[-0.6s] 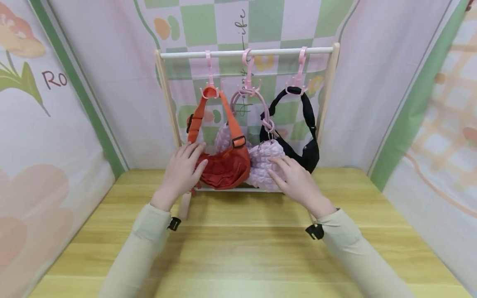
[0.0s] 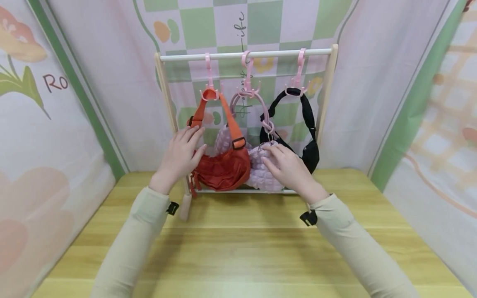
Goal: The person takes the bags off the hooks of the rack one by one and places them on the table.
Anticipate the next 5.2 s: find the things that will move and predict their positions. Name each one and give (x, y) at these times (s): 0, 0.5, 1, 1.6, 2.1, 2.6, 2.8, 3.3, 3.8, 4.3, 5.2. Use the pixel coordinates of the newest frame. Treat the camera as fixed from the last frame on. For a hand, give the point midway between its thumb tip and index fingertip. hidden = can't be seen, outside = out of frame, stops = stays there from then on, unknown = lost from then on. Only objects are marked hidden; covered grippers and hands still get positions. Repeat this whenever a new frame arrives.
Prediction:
left hand: (215, 138) (214, 129) (213, 122) (213, 115) (212, 105) (209, 94) (209, 89) (209, 77) (211, 67) (213, 62) (219, 61)
right hand: (272, 154) (266, 146) (259, 139) (254, 133) (252, 129) (251, 126) (250, 126) (248, 124) (246, 124) (244, 123) (242, 123)

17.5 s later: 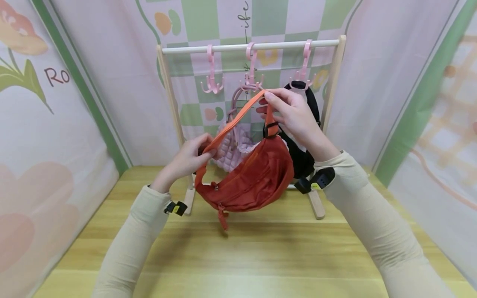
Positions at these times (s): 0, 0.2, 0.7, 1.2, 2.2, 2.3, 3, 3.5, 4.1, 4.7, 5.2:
red-orange waist bag: (250, 182) (250, 183) (245, 184) (240, 187) (233, 198) (233, 199) (230, 206) (231, 207) (229, 209) (229, 207) (225, 207)
left hand: (226, 151) (226, 150) (221, 146) (215, 142) (209, 148) (208, 149) (205, 162) (203, 169) (199, 171) (194, 170) (187, 169)
right hand: (272, 94) (276, 98) (280, 109) (282, 122) (283, 143) (283, 145) (283, 157) (281, 160) (279, 168) (284, 169) (283, 169)

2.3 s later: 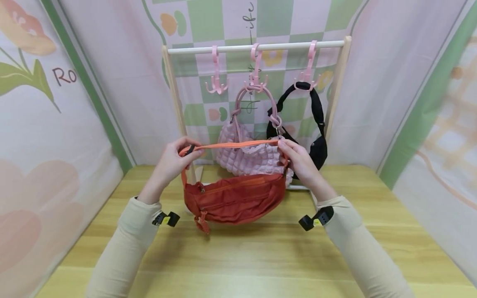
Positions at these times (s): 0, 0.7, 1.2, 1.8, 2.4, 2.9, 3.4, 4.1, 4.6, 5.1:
red-orange waist bag: (236, 199) (234, 205) (234, 207) (232, 209) (232, 207) (228, 207) (226, 207) (223, 208) (220, 214) (217, 222)
left hand: (213, 149) (209, 162) (207, 168) (203, 170) (198, 170) (191, 168) (189, 169) (183, 171) (181, 177) (179, 184)
right hand: (287, 146) (287, 158) (285, 161) (282, 168) (288, 170) (287, 169) (287, 169) (286, 169) (281, 175) (277, 182)

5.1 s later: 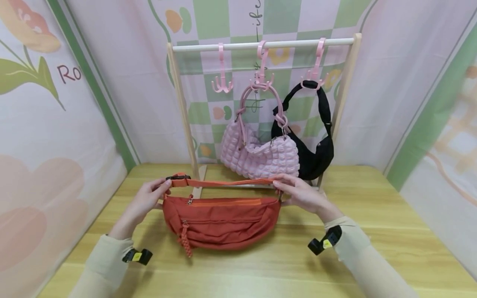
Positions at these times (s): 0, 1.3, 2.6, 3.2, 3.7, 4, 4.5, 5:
red-orange waist bag: (221, 223) (210, 237) (204, 244) (201, 247) stops
left hand: (183, 183) (174, 189) (173, 196) (171, 200) (173, 203) (173, 205) stops
right hand: (282, 183) (269, 199) (260, 209) (257, 211) stops

